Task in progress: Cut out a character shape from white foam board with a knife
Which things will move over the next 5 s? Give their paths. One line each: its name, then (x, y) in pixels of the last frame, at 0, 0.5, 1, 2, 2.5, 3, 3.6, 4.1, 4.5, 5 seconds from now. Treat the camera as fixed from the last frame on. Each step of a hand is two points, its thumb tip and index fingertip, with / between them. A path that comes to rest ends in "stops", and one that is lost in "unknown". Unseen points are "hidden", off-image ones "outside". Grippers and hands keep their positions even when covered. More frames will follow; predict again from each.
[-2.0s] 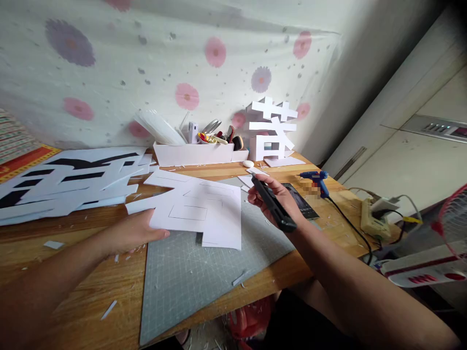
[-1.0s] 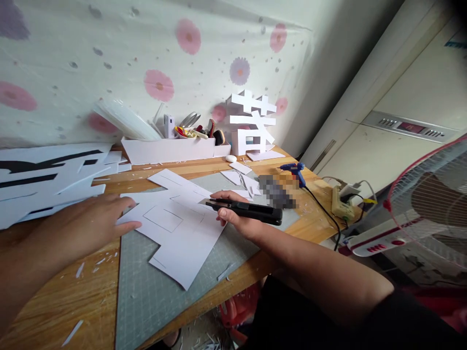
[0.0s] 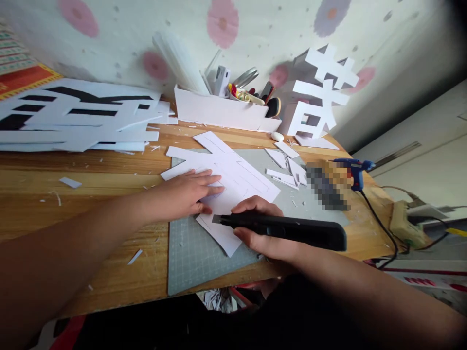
black utility knife: (276, 227) (257, 239) (253, 242) (254, 258) (262, 264) (275, 273) (320, 279) (294, 197) (264, 183) (258, 189)
left hand: (207, 206)/(223, 191) (208, 203)/(224, 192) (209, 204)/(225, 192) (208, 204)/(224, 192) (207, 203)/(223, 192) (208, 203)/(224, 191) (209, 199)/(222, 190) (208, 220)/(222, 191) stops
right hand: (235, 232)/(236, 218) (214, 234)/(215, 219) (211, 234)/(210, 221) (218, 239)/(210, 233) (222, 245)/(216, 240) (231, 250)/(221, 247) (263, 266)/(256, 266) (261, 211)/(253, 197) (231, 194)/(242, 203) (224, 203)/(235, 208)

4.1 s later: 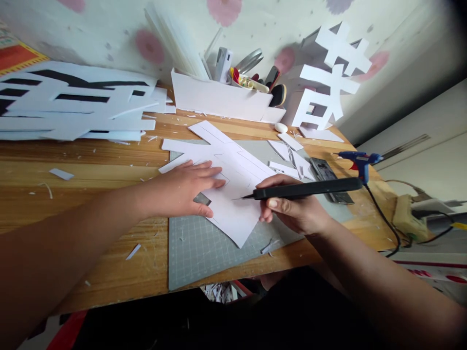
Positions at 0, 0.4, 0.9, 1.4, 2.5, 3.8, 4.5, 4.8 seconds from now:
black utility knife: (303, 190) (270, 175) (262, 181) (262, 186) (266, 173) (278, 161) (281, 155) (264, 178)
right hand: (266, 205)/(257, 190) (234, 186)/(246, 196) (226, 197)/(237, 201) (228, 208)/(244, 203) (240, 189)/(253, 193) (255, 174)/(266, 177) (261, 163)/(270, 171) (232, 197)/(250, 198)

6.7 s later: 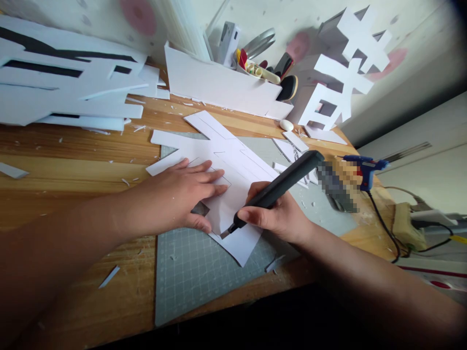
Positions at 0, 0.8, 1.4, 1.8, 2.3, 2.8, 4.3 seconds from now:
black utility knife: (274, 191) (276, 186) (279, 177) (278, 171) (285, 162) (294, 155) (284, 160)
left hand: (210, 228)/(226, 189) (205, 223)/(225, 224) (206, 224)/(223, 227) (204, 228)/(218, 230) (202, 232)/(220, 229) (200, 238)/(221, 229) (204, 227)/(222, 231)
right hand: (230, 219)/(258, 215) (236, 214)/(260, 208) (244, 199)/(261, 198) (249, 191)/(260, 192) (259, 177)/(268, 180) (268, 167)/(274, 171) (258, 174)/(268, 178)

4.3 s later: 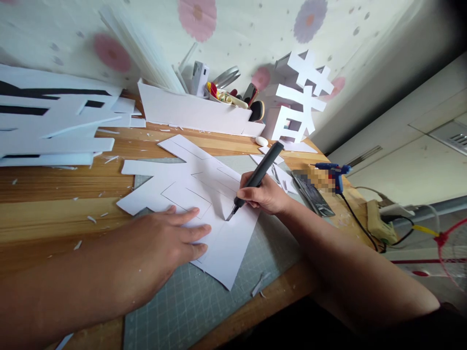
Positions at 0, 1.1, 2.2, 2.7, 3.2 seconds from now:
black utility knife: (257, 178) (257, 165) (265, 161) (294, 162) (286, 175)
left hand: (184, 258)/(204, 258) (175, 266)/(202, 254) (169, 253)/(203, 253) (190, 243)/(207, 227) (171, 204)/(171, 180)
right hand: (233, 194)/(245, 196) (236, 182)/(246, 183) (243, 175)/(250, 176) (258, 170)/(266, 174) (260, 172)/(257, 173)

